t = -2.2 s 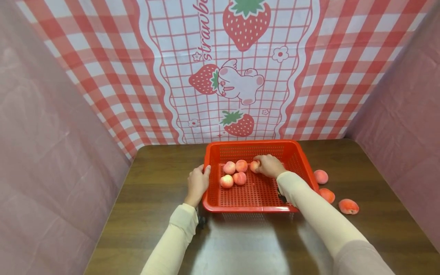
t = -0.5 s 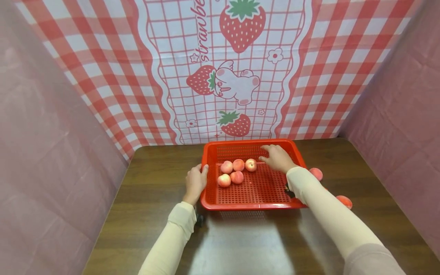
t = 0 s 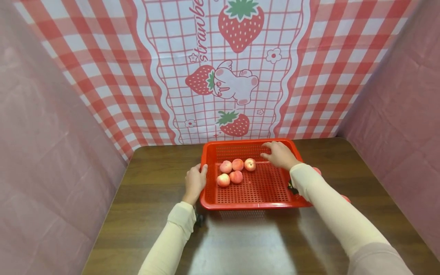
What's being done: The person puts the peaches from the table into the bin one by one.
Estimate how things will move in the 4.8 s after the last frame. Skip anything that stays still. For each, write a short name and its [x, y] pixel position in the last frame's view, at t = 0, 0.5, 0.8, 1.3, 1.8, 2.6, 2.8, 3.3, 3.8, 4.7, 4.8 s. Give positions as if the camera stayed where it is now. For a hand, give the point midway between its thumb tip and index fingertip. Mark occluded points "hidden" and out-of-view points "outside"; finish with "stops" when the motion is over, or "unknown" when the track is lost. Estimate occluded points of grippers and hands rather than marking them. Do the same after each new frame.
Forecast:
right hand: [265, 151] [271, 145] [277, 143] [292, 139] [303, 148] [312, 167] [314, 169] [317, 173] [320, 173] [318, 166] [318, 165]

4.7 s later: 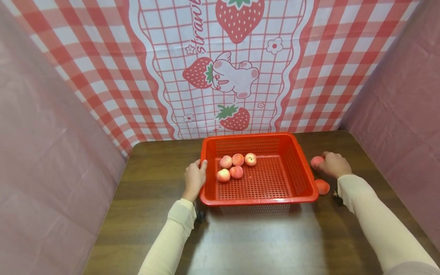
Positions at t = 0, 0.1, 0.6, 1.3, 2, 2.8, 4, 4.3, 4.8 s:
pink peach: [318, 163] [318, 161] [318, 157] [323, 145] [315, 138] [300, 136] [278, 145] [273, 149] [269, 155]
right hand: [320, 160] [320, 159] [320, 154] [324, 144] [316, 137] [302, 134] [280, 143] [275, 146] [270, 152]

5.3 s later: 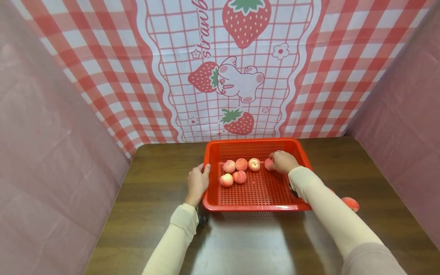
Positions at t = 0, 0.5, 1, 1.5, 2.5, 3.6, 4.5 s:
right hand: [272, 161] [272, 163] [273, 163] [272, 165] [270, 163] [271, 151] [288, 142]

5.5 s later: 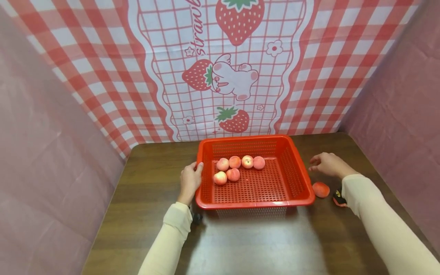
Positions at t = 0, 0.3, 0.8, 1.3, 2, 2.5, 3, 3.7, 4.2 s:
right hand: [312, 167] [315, 174] [321, 181] [323, 189] [319, 183] stops

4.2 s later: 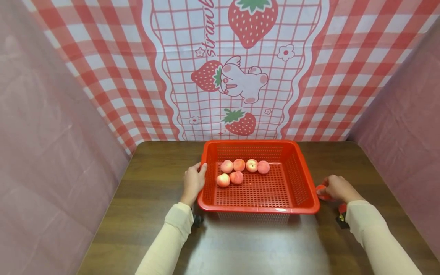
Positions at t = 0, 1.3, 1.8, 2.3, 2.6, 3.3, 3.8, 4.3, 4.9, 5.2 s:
orange-red peach: [323, 192] [324, 192] [326, 192] [328, 183] [328, 177] [319, 163] [308, 158] [295, 157] [283, 160] [278, 162]
right hand: [323, 191] [323, 191] [326, 188] [328, 180] [327, 174] [319, 159] [309, 154] [296, 155] [284, 158] [279, 159]

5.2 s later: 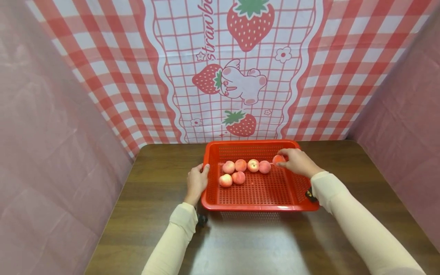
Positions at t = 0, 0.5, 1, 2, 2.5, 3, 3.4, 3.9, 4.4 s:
orange-red peach: [279, 161] [273, 165] [265, 170] [256, 177] stops
right hand: [280, 159] [273, 164] [266, 169] [257, 176] [256, 177] [256, 179] [256, 179] [256, 171] [258, 166]

